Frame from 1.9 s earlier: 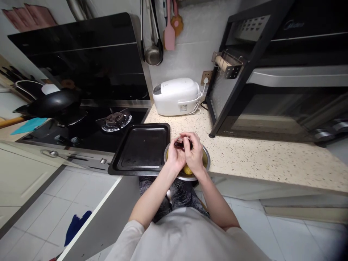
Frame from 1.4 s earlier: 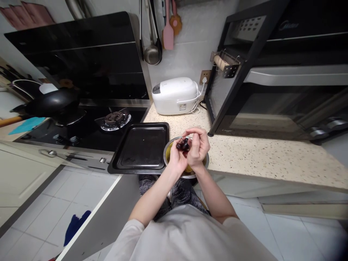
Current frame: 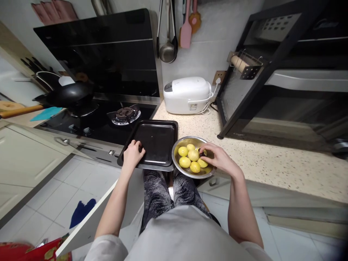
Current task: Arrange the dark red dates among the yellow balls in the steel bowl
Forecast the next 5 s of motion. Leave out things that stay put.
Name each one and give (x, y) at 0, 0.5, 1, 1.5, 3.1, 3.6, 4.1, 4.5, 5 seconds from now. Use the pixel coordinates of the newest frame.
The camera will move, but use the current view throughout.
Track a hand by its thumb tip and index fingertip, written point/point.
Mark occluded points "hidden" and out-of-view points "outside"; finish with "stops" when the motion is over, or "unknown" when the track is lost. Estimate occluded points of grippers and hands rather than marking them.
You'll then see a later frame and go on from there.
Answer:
steel bowl: (194, 157) (194, 157) (194, 157) (194, 157) hidden (153, 131) (191, 131) (198, 155) (197, 158)
large oval yellow ball: hidden hidden hidden hidden hidden hidden (153, 143) (160, 146) (188, 154)
dark red date: (202, 154) (171, 159) (145, 158) hidden hidden hidden hidden hidden hidden
left hand: (143, 148)/(141, 148) (144, 151)/(143, 142) (143, 151)/(145, 144) (146, 149)/(148, 142) (155, 126)/(163, 127) (156, 134)/(157, 130) (157, 142)/(157, 138) (159, 145)/(159, 140) (195, 160)/(190, 146)
right hand: (201, 157)/(199, 155) (172, 160)/(169, 160) (146, 161)/(143, 159) (197, 149)/(195, 145) unknown

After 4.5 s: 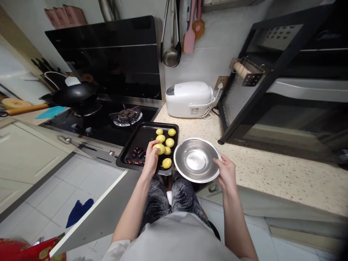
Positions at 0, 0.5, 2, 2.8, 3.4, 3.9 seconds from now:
large oval yellow ball: (159, 149) (187, 158) (192, 164) stops
yellow ball: (167, 163) (167, 163) (176, 155) (183, 161) stops
yellow ball: (167, 151) (167, 151) (167, 151) (167, 151) (167, 151) (186, 150)
left hand: (159, 148)/(159, 143) (195, 165)/(190, 150) (178, 159)/(179, 152) (181, 159)/(185, 153) (168, 155)/(168, 148) (187, 155)/(192, 148)
right hand: (212, 158)/(212, 151) (219, 157)/(220, 153) (194, 168)/(193, 163) (195, 166)/(193, 161) stops

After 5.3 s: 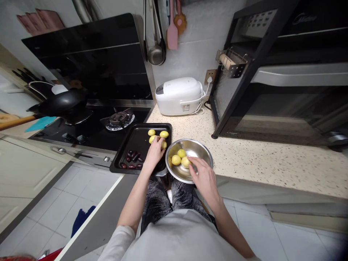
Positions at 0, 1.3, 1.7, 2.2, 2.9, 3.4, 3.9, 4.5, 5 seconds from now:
large oval yellow ball: (185, 162) (187, 162) (186, 162) (185, 162) (184, 161) (185, 159) (184, 159) (193, 165) (193, 165)
yellow ball: (164, 144) (192, 151) stops
yellow ball: (152, 139) (152, 139) (152, 139) (155, 140) (171, 154) (179, 167) (181, 168) stops
yellow ball: (164, 134) (164, 134) (164, 134) (164, 134) (164, 134) (164, 134) (164, 134) (166, 134) (176, 139)
left hand: (163, 150)/(166, 142) (193, 154)/(201, 151) (186, 150)/(194, 147) (154, 143)/(158, 136) (173, 159)/(174, 152) (182, 170)/(182, 167) (183, 170)/(184, 167) (164, 140)/(169, 132) (178, 144)/(179, 137)
right hand: (191, 164)/(186, 159) (191, 165)/(186, 160) (191, 164)/(186, 160) (191, 164)/(186, 161) (191, 163)/(187, 160) (191, 162)/(186, 159) (190, 161)/(186, 159) (199, 162)/(194, 159) (202, 160)/(197, 158)

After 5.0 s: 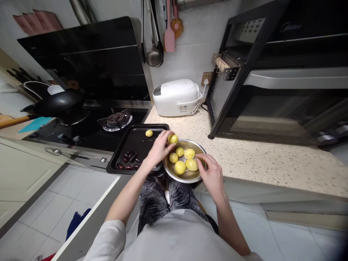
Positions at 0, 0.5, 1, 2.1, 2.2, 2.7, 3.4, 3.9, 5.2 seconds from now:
yellow ball: (173, 139) (187, 157) (197, 155) (196, 155) (196, 155) (194, 156) (194, 157) stops
small yellow ball: (149, 133) (149, 133) (149, 133) (149, 133) (149, 133) (151, 134) (183, 157) stops
left hand: (175, 144)/(176, 137) (188, 164)/(190, 153) (194, 161)/(198, 152) (159, 141)/(161, 131) (152, 139)/(156, 130) (152, 137)/(155, 132) (184, 163)/(188, 155) (184, 160)/(186, 157) (145, 157)/(138, 144)
right hand: (198, 159)/(194, 158) (188, 162)/(189, 155) (199, 159)/(198, 153) (199, 157)/(195, 153) (198, 158)/(194, 152) (190, 168)/(188, 160) (188, 170)/(187, 164) (191, 171)/(189, 162) (197, 161)/(196, 156)

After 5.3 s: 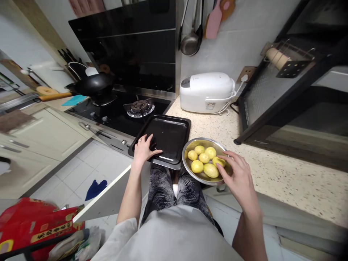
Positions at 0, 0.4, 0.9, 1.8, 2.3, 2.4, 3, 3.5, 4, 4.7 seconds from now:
handful of dark red dates: hidden (153, 145) (156, 146) (176, 146) (185, 152) (188, 153) (194, 158) (193, 159) (197, 159) (194, 161)
left hand: (160, 150)/(153, 135) (159, 148)/(155, 142) (159, 146)/(158, 146) (176, 138)/(177, 139) (185, 142)/(186, 143) (189, 143)/(189, 144) (195, 149)/(196, 148) (198, 149)/(196, 147) (206, 161)/(202, 157) (203, 164)/(200, 159)
right hand: (218, 164)/(217, 159) (216, 163)/(215, 159) (219, 162)/(216, 159) (206, 162)/(197, 157) (213, 163)/(206, 160) (211, 160)/(204, 157) (211, 155)/(212, 151) (219, 158)/(210, 154) (218, 160)/(212, 157) (205, 171)/(199, 179)

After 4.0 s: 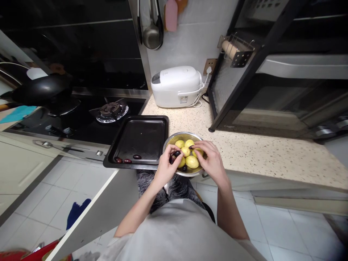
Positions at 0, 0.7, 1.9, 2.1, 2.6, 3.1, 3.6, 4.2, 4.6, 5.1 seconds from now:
handful of dark red dates: (173, 157) (171, 159) (170, 161) (171, 162) (169, 164) (168, 163) (168, 166) (171, 165) (167, 164) (161, 163)
dark red date: hidden hidden (175, 157) (177, 158) (186, 155) (187, 155) (192, 153) stops
left hand: (185, 155)/(181, 152) (183, 159)/(179, 155) (180, 159)/(180, 156) (182, 160)/(181, 157) (180, 159)/(180, 157) (179, 159)/(178, 156) (178, 160)/(177, 153) (166, 149)/(172, 149) (160, 148)/(165, 146) (155, 147)/(162, 146)
right hand: (196, 151)/(191, 150) (187, 164)/(182, 173) (194, 154)/(191, 152) (190, 158)/(189, 156) (190, 157)/(188, 154) (188, 156)/(185, 153) (172, 166)/(166, 163) (172, 167)/(166, 164) (182, 152)/(179, 155) (178, 156)/(175, 158)

